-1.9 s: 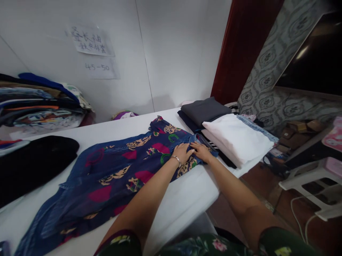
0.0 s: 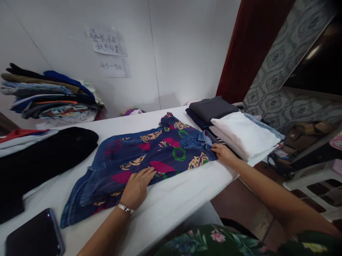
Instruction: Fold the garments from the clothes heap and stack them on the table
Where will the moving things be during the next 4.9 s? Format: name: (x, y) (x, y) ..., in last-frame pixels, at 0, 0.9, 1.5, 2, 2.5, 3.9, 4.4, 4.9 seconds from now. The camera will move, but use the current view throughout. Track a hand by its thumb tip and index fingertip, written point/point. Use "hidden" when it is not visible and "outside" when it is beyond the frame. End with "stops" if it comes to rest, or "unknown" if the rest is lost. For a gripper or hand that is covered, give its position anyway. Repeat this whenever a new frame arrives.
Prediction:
navy patterned shirt with denim trim: (147, 156) (148, 160) (160, 155) (160, 155) (162, 156) (152, 165) (153, 170) (151, 165)
left hand: (141, 185)/(157, 172) (143, 191)/(155, 176) (98, 177)/(90, 173) (101, 177)/(87, 177) (96, 185)/(89, 181) (119, 168)/(111, 162) unknown
right hand: (216, 152)/(209, 152) (204, 148)/(201, 144) (185, 162)/(179, 153) (182, 164)/(177, 156) (181, 168)/(176, 159) (179, 131)/(179, 128) (164, 119)/(167, 119) (174, 137)/(171, 138)

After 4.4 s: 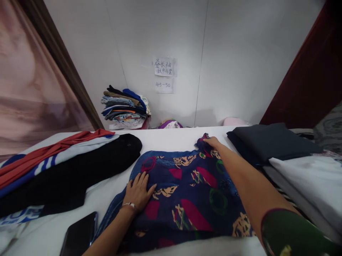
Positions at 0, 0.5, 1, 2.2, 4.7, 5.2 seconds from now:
navy patterned shirt with denim trim: (182, 196) (184, 196) (186, 194) (194, 194) (185, 199) (182, 196)
right hand: (203, 139)/(206, 139) (215, 170)/(211, 168) (214, 158)/(212, 158) (250, 144)/(238, 144) (238, 160)/(244, 156) (244, 164)/(243, 163)

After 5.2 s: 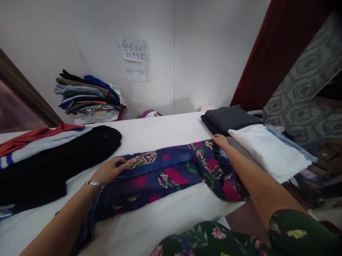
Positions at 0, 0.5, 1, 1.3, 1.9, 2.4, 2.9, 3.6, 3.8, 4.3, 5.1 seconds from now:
navy patterned shirt with denim trim: (167, 173) (165, 173) (163, 167) (163, 168) (166, 168) (166, 167) (169, 169) (166, 167) stops
right hand: (212, 139)/(212, 138) (212, 140)/(210, 137) (205, 137)/(205, 134) (197, 147)/(196, 141) (242, 169)/(234, 165) (250, 176)/(247, 168) (230, 176)/(225, 164) (208, 165)/(202, 152) (205, 162)/(198, 151) (207, 152)/(200, 149) (207, 145)/(203, 144)

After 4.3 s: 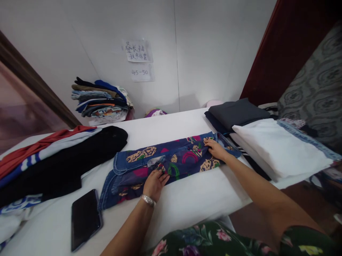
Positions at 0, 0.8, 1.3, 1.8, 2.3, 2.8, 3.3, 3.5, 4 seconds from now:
navy patterned shirt with denim trim: (167, 162) (166, 164) (173, 168) (174, 166) (171, 163) stops
left hand: (164, 170)/(160, 172) (146, 181)/(138, 171) (167, 230)/(163, 194) (159, 232)/(166, 206) (131, 169)/(132, 172) (137, 157)/(132, 151) (131, 158)/(130, 150) (128, 157)/(129, 149) (148, 156)/(146, 150)
right hand: (210, 150)/(203, 147) (210, 143)/(206, 142) (212, 144)/(207, 144) (210, 141)/(207, 141) (208, 138)/(206, 136) (205, 135)/(204, 136) (204, 136)/(204, 137) (204, 136)/(204, 137) (208, 135)/(209, 137)

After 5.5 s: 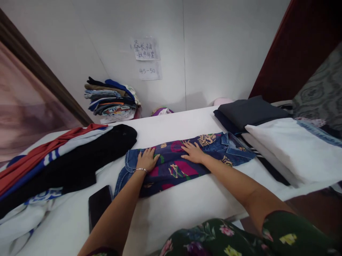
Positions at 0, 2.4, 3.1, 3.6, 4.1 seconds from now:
navy patterned shirt with denim trim: (176, 164) (176, 164) (176, 163) (175, 164) (182, 158)
left hand: (158, 155)/(155, 149) (141, 160)/(134, 161) (141, 160)/(135, 162) (140, 162)/(133, 160) (156, 134)/(151, 121)
right hand: (181, 154)/(180, 145) (182, 159)/(181, 149) (211, 143)/(212, 137) (177, 164)/(177, 153) (184, 150)/(182, 141)

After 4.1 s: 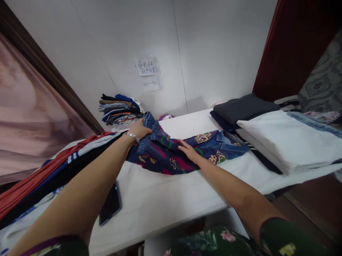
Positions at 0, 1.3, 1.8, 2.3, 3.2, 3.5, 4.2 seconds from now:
navy patterned shirt with denim trim: (176, 153) (206, 146) (213, 144) (212, 145) (208, 149) (208, 149) (188, 164)
left hand: (152, 132)/(149, 122) (198, 144)/(192, 137) (216, 142)/(208, 135) (219, 145)/(211, 139) (196, 138)/(188, 135) unknown

